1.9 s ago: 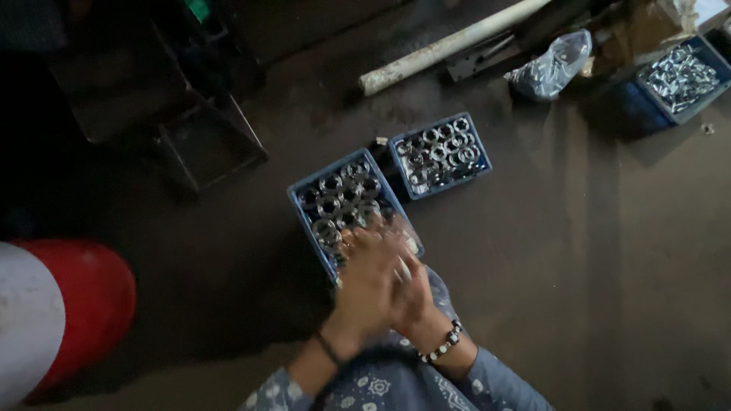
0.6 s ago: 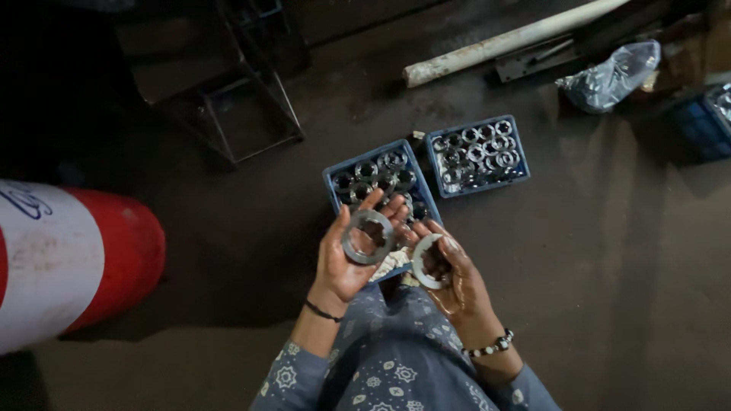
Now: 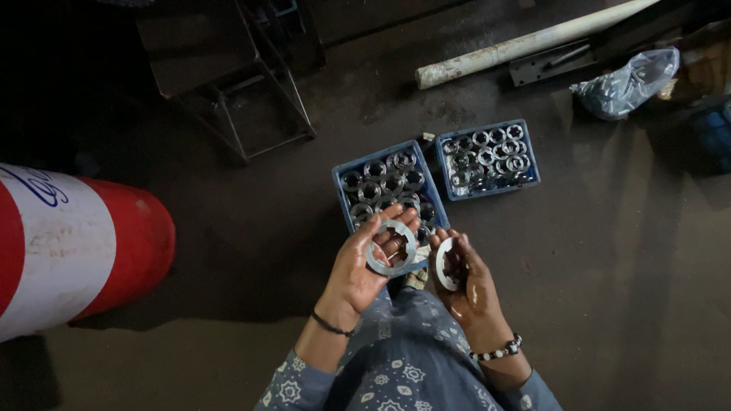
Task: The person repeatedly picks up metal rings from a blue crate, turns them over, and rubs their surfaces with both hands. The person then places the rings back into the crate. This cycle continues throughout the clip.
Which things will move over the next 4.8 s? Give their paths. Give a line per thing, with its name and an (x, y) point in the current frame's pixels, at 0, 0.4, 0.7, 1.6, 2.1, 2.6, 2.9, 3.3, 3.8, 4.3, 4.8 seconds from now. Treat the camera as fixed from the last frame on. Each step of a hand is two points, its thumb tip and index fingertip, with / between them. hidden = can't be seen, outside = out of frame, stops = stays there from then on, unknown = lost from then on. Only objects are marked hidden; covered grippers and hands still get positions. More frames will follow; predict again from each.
notched steel ring: (391, 248) (388, 249) (392, 248) (371, 235) (356, 231) (353, 228) (364, 226) (391, 225) (393, 265) (367, 242) (346, 176)
notched steel ring: (452, 264) (450, 264) (448, 262) (441, 261) (448, 259) (458, 267) (448, 261) (418, 255) (406, 279) (376, 255) (352, 190)
left hand: (373, 216)/(399, 209) (362, 215)/(397, 210) (364, 217)/(396, 210) (357, 221)/(365, 212) (344, 221)/(350, 217) (337, 223)/(348, 216) (345, 225)/(359, 218) (394, 249)/(398, 225) (404, 303)/(409, 253) (385, 278)/(386, 243) (365, 210)/(353, 176)
right hand: (466, 238)/(452, 233) (473, 244)/(449, 231) (468, 245)/(445, 232) (473, 240)/(437, 230) (473, 241)/(441, 231) (476, 249)/(451, 243) (475, 246)/(441, 240) (456, 235)/(420, 231) (430, 256)/(403, 260) (411, 273)/(415, 262) (437, 310)/(437, 301)

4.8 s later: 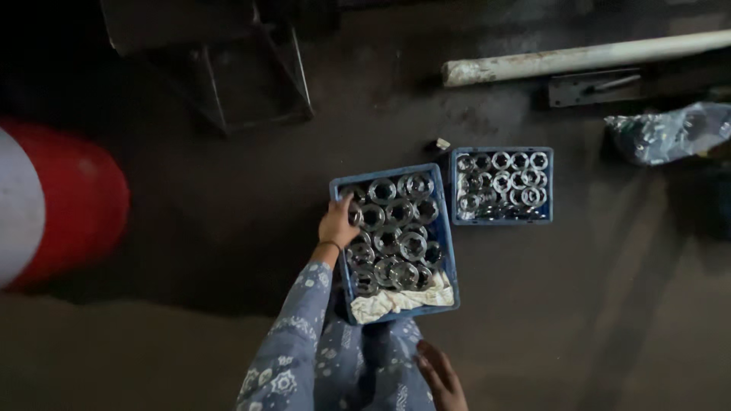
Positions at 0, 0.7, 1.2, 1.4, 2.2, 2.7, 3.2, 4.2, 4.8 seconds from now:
notched steel ring: hidden (378, 196) (378, 196) (378, 196) (373, 196) (380, 260) (358, 312) (346, 365) (381, 403)
notched steel ring: hidden hidden hidden hidden (374, 199) (383, 264) (391, 328) (415, 386) (406, 388)
left hand: (362, 227)/(355, 185) (358, 215)/(346, 181) (364, 214)/(366, 189) (368, 203)/(371, 205) (377, 204)/(375, 197) (380, 271)/(385, 264) (340, 327)/(356, 310) (307, 379)/(338, 345) outside/(372, 397)
right hand: (423, 357)/(423, 341) (432, 358)/(433, 349) (432, 358)/(431, 349) (431, 358)/(431, 349) (436, 349)/(435, 338) (422, 305)/(424, 280) (407, 345)/(388, 289) outside/(405, 316) outside/(408, 320)

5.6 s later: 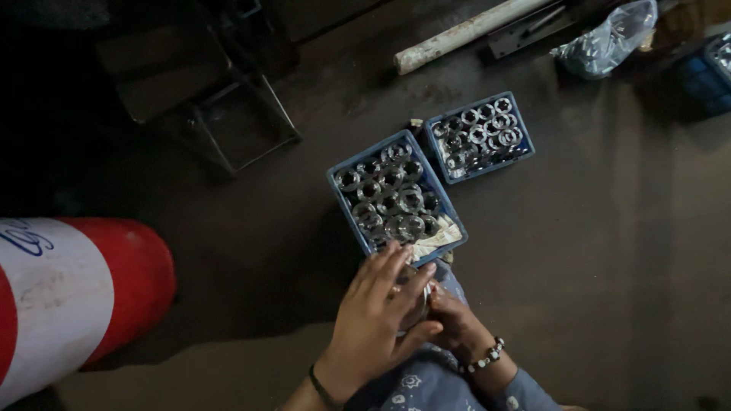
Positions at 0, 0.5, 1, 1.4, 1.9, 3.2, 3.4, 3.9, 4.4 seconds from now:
notched steel ring: (416, 299) (444, 289) (472, 279) hidden hidden (464, 253) (467, 244) (484, 252) (439, 229)
notched steel ring: (420, 303) (449, 292) (477, 281) hidden hidden (487, 273) (477, 260) (488, 261) (453, 264)
left hand: (442, 324)/(432, 264) (461, 279)/(454, 241) (491, 270)/(481, 229) (493, 274)/(487, 233) (494, 267)/(487, 227) (509, 249)/(499, 206) (502, 253)/(484, 202) (521, 266)/(505, 209) (445, 216)/(444, 211)
right hand: (434, 294)/(401, 266) (455, 254)/(416, 248) (474, 233)/(432, 225) (493, 232)/(442, 216) (487, 224)/(438, 216) (512, 217)/(456, 207) (497, 224)/(446, 219) (514, 228)/(464, 202) (479, 221)/(438, 230)

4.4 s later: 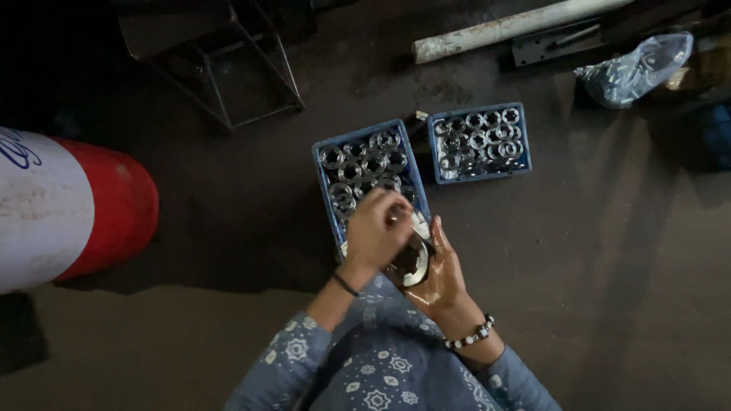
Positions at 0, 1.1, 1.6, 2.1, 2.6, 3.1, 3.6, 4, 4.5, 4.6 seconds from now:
notched steel ring: (399, 223) (369, 211) (369, 214) (373, 219) (346, 205) (330, 202) (392, 279) (389, 276) (351, 176) (351, 164)
notched steel ring: (407, 259) (438, 254) (439, 253) (432, 252) (413, 262) (416, 266) (396, 284) (392, 280) (351, 179) (350, 167)
left hand: (405, 211)/(409, 206) (323, 166)/(402, 160) (324, 169)/(406, 165) (338, 180)/(406, 170) (356, 193)/(361, 177) (348, 196)/(324, 145) (387, 312)/(409, 247) (381, 302)/(389, 250) (366, 195)/(354, 162) (367, 177)/(346, 148)
right hand: (440, 223)/(400, 223) (465, 219)/(431, 214) (470, 220)/(432, 212) (465, 220)/(424, 209) (439, 230)/(406, 225) (437, 234)/(408, 229) (414, 246)/(382, 249) (407, 251)/(392, 253) (473, 278)/(462, 275) (496, 289)/(487, 286)

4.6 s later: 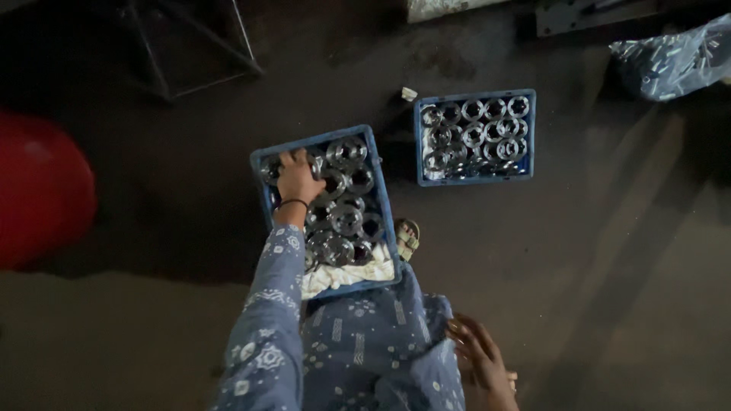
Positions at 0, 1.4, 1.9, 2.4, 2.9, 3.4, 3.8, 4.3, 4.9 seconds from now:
notched steel ring: (306, 164) (292, 158) hidden hidden hidden hidden hidden hidden hidden
notched steel ring: (473, 135) (473, 135) (473, 135) (473, 135) (470, 126) (489, 139) (489, 132) (507, 137) (534, 152)
notched steel ring: hidden hidden hidden hidden (454, 125) (483, 137) (498, 139) (501, 144) (508, 151)
left hand: (328, 181)/(302, 141) (445, 198)/(441, 186) (474, 152)/(474, 116) (472, 141)/(473, 112) (459, 124)/(458, 112) (472, 116)/(476, 116) (455, 104)/(475, 106) (474, 105)/(488, 112) (527, 163)/(536, 125)
right hand: (467, 329)/(459, 316) (526, 272)/(510, 263) (536, 182)/(521, 174) (551, 143)/(536, 134) (522, 128)/(513, 125) (510, 122)/(486, 112) (532, 129)/(510, 118) (526, 129)/(506, 115) (534, 140)/(518, 113)

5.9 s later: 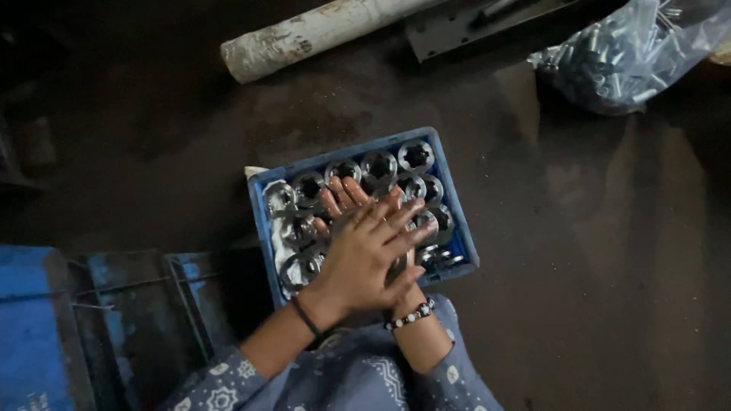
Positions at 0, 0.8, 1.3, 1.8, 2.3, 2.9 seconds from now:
notched steel ring: (374, 212) (377, 227) (344, 200) (364, 201) (291, 216) (257, 189)
notched steel ring: (391, 263) (389, 232) (369, 235) (381, 229) (367, 258) (371, 256)
left hand: (402, 222)/(393, 173) (402, 244)/(405, 202) (402, 219)/(400, 174) (380, 236)/(387, 176) (328, 231)/(352, 180) (244, 152)/(311, 162)
right hand: (396, 203)/(347, 176) (414, 198)/(364, 179) (399, 203)/(368, 186) (411, 199)/(380, 185) (411, 200)/(334, 209) (387, 220)/(340, 211)

